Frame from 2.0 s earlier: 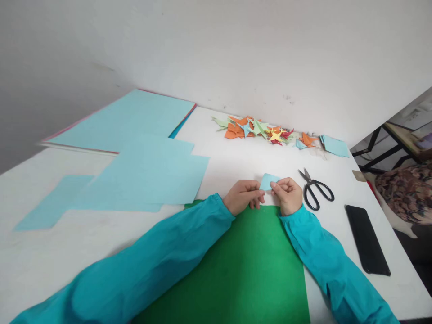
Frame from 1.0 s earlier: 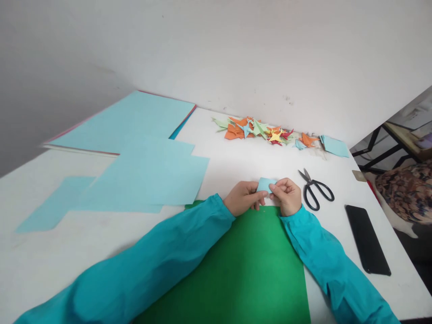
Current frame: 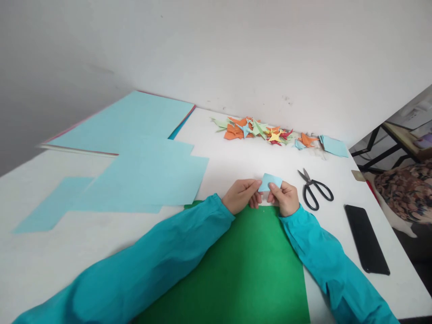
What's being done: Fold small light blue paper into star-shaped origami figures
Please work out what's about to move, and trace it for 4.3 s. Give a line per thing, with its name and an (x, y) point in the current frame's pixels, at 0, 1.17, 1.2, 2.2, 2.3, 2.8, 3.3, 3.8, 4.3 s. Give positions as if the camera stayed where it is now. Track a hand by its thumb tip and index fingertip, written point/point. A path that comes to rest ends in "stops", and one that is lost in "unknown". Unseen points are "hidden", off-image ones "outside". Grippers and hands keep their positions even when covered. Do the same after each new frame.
left hand: (265, 181)/(261, 196) (270, 195)/(258, 200) (270, 194)/(257, 200) (268, 191)/(264, 197) (268, 191)/(263, 196) (266, 187)/(259, 196) (262, 178)/(256, 196) (262, 180)/(256, 189) (264, 182)/(261, 189)
right hand: (269, 184)/(270, 196) (266, 188)/(266, 201) (266, 187)/(266, 202) (265, 187)/(264, 198) (266, 188)/(265, 199) (262, 193)/(264, 202) (258, 195)/(266, 208) (265, 188)/(264, 189) (267, 190)/(266, 180)

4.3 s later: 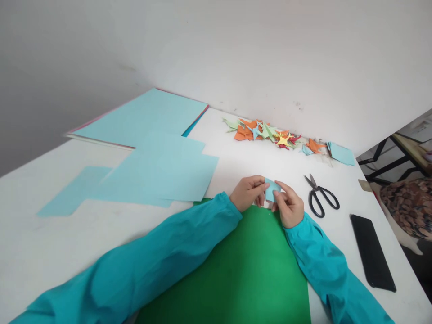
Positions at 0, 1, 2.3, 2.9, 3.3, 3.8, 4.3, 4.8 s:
small light blue folded paper: (271, 190) (267, 195) stops
right hand: (275, 193)/(274, 183) (273, 199)/(268, 188) (271, 192)/(268, 202) (271, 193)/(268, 202) (270, 194)/(268, 203) (270, 194)/(269, 201) stops

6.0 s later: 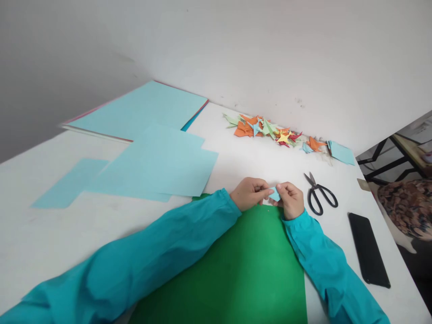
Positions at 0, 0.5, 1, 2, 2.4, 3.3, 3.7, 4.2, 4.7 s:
small light blue folded paper: (275, 194) (276, 185) (272, 187) stops

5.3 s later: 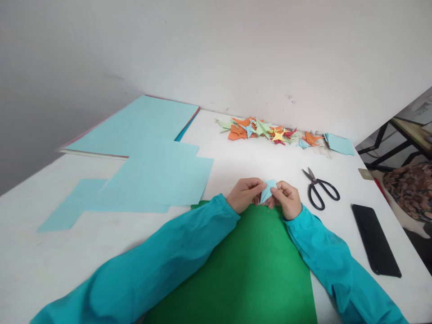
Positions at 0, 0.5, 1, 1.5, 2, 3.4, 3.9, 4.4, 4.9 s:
small light blue folded paper: (268, 190) (267, 194) (271, 189) (273, 187) (276, 190) (268, 201) (267, 207) (269, 189) (269, 190)
left hand: (269, 185)/(264, 196) (270, 187)/(264, 197) (277, 203)/(270, 205) (274, 196)/(269, 204) (274, 199)/(270, 207) (267, 191)/(257, 201) (274, 195)/(265, 205) (268, 180)/(263, 192) (270, 189)/(269, 186)
right hand: (271, 188)/(272, 194) (268, 191)/(270, 198) (271, 187)/(275, 195) (270, 187)/(271, 195) (269, 190)/(273, 204) (267, 197)/(268, 205) (264, 201)/(261, 208) (266, 191)/(268, 204) (270, 189)/(270, 192)

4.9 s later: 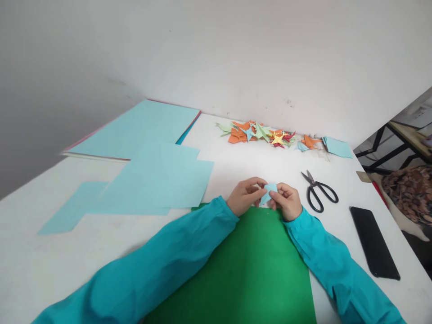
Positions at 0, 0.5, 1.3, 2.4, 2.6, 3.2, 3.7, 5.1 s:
small light blue folded paper: (269, 193) (268, 193) (267, 195) (267, 196) (269, 199) (271, 202) (270, 208) (266, 207)
left hand: (269, 191)/(269, 189) (270, 191)/(268, 187) (268, 190)/(268, 186) (273, 197)/(265, 199) (273, 193)/(269, 201) (273, 196)/(268, 207) (273, 200)/(266, 208) (271, 194)/(263, 201)
right hand: (269, 192)/(270, 195) (268, 190)/(268, 188) (270, 191)/(270, 189) (273, 189)/(272, 195) (272, 189)/(272, 196) (273, 190)/(272, 198) (269, 191)/(270, 207) (262, 200)/(261, 209)

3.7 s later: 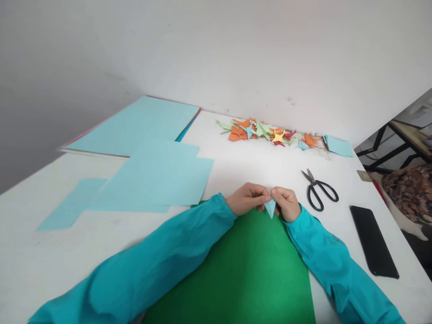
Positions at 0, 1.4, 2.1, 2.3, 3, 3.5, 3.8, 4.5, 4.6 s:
small light blue folded paper: (270, 206) (266, 206) (268, 195) (267, 195) (268, 189) (269, 190) (268, 187) stops
left hand: (274, 198)/(266, 206) (272, 192)/(263, 200) (275, 204)/(269, 208) (275, 203)/(272, 211) (274, 199)/(271, 204) (273, 198)/(268, 206) (271, 192)/(263, 177) (268, 192)/(268, 184) (267, 191)/(267, 182)
right hand: (270, 190)/(270, 205) (262, 198)/(261, 207) (272, 187)/(274, 207) (271, 188)/(271, 206) (271, 191)/(270, 187) (276, 185)/(273, 189) (274, 185)/(273, 189) (277, 185)/(272, 182) (275, 186)/(270, 183)

